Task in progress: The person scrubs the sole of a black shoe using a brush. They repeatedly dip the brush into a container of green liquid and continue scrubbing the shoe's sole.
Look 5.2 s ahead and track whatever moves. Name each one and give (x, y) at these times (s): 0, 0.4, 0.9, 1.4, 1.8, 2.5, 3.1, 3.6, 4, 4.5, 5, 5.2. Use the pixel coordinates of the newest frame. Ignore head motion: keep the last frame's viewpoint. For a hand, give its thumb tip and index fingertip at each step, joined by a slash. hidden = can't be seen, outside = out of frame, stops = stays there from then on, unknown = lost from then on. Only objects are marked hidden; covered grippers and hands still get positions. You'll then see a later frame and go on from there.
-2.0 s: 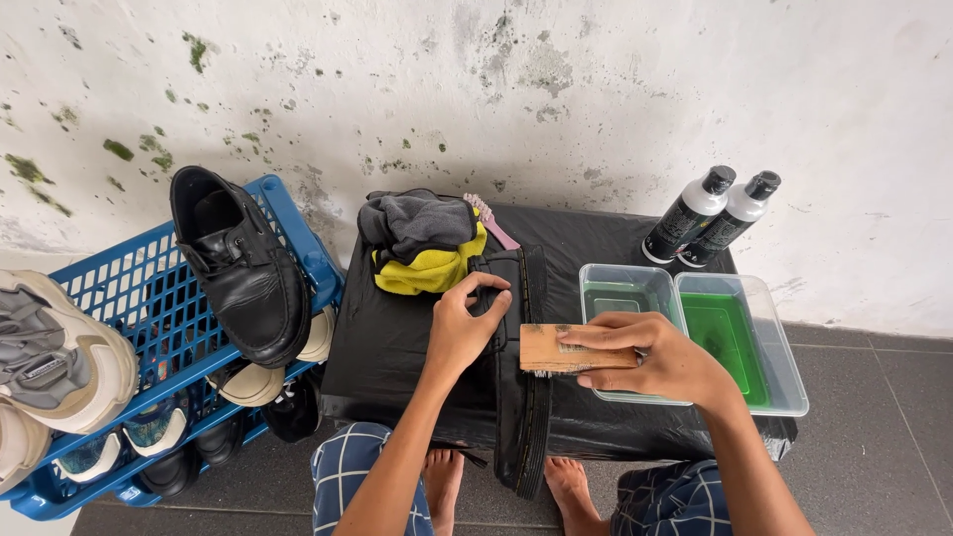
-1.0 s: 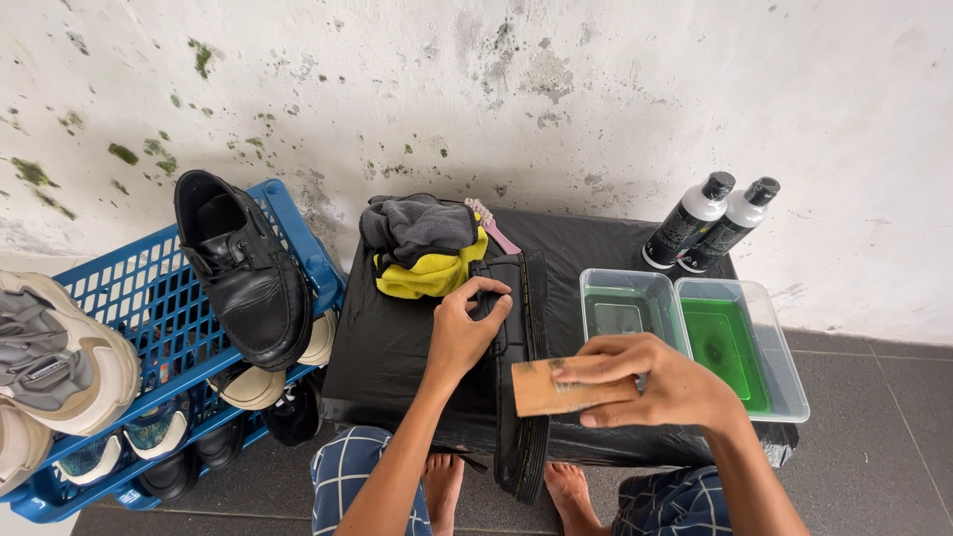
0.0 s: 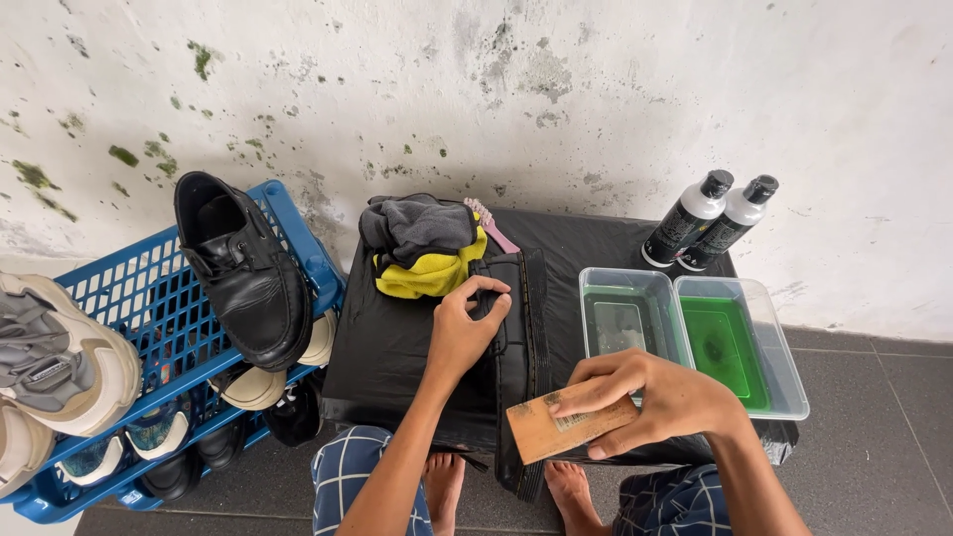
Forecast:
wooden scrub brush: (570, 421) (567, 396) (573, 329) (574, 350) (574, 326) (575, 320) (570, 320) (561, 274) (575, 319) (569, 313) (569, 299) (568, 284)
right hand: (594, 459)/(556, 418) (586, 425)/(550, 383) (576, 361)/(558, 321) (582, 377)/(558, 338) (580, 361)/(562, 320) (583, 355)/(565, 313) (570, 351)/(557, 313) (558, 300)/(556, 263) (580, 351)/(567, 316) (571, 345)/(561, 305) (570, 331)/(565, 292) (563, 312)/(561, 274)

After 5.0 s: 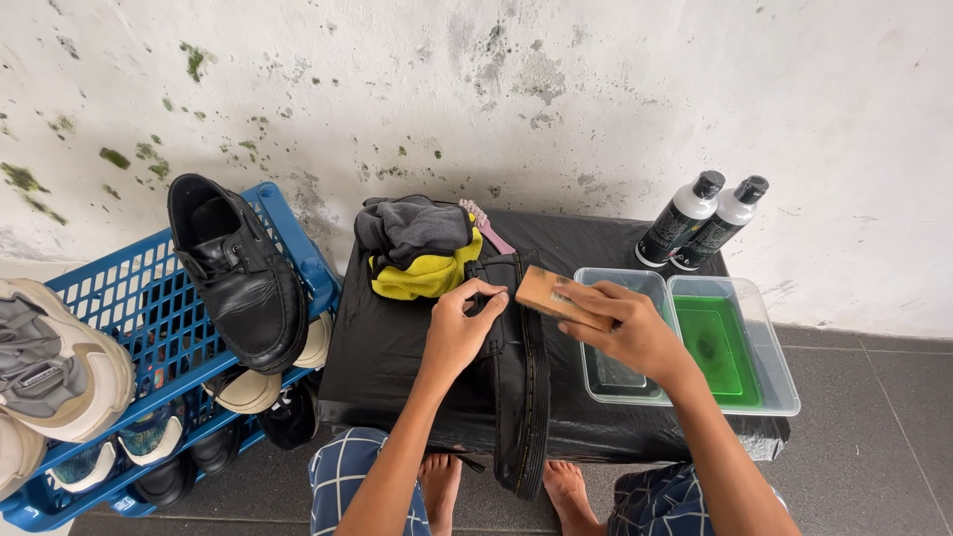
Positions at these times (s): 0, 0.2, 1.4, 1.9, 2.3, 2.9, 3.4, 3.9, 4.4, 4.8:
wooden scrub brush: (564, 299) (564, 284) (570, 322) (576, 329) (561, 288) (564, 320) (562, 311) (568, 326) (572, 331) (571, 341)
right hand: (566, 330)/(560, 293) (559, 312)/(557, 275) (575, 352)/(560, 311) (574, 352)/(560, 315) (559, 315)/(553, 277) (568, 350)/(554, 308) (563, 348)/(555, 303) (572, 361)/(557, 316) (575, 365)/(558, 322) (581, 372)/(560, 333)

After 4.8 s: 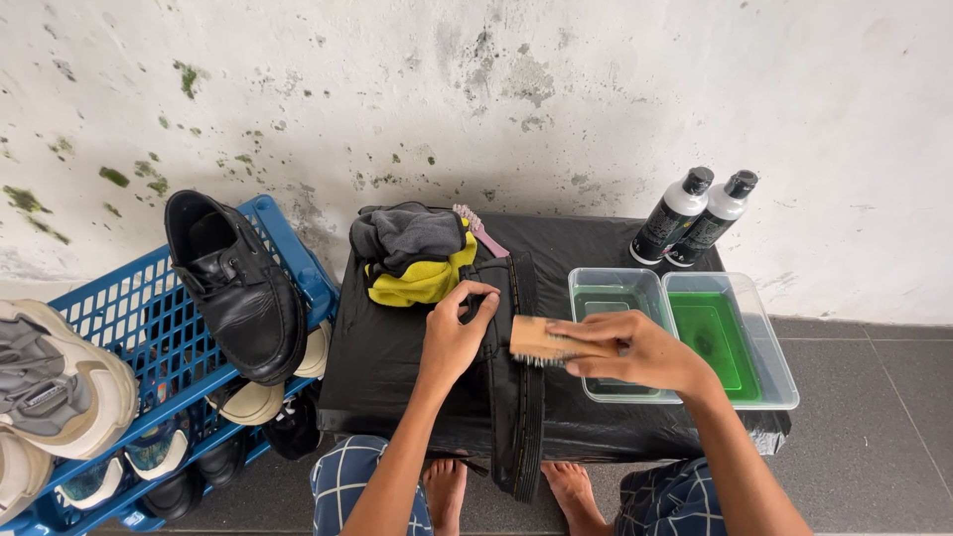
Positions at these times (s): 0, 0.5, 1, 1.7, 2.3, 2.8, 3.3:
wooden scrub brush: (563, 341) (562, 332) (567, 358) (562, 337) (557, 366) (557, 340) (559, 328)
right hand: (573, 372)/(552, 333) (565, 367)/(548, 325) (580, 385)/(553, 342) (566, 369)/(546, 328) (570, 396)/(543, 356) (563, 370)/(545, 332) (565, 361)/(551, 328)

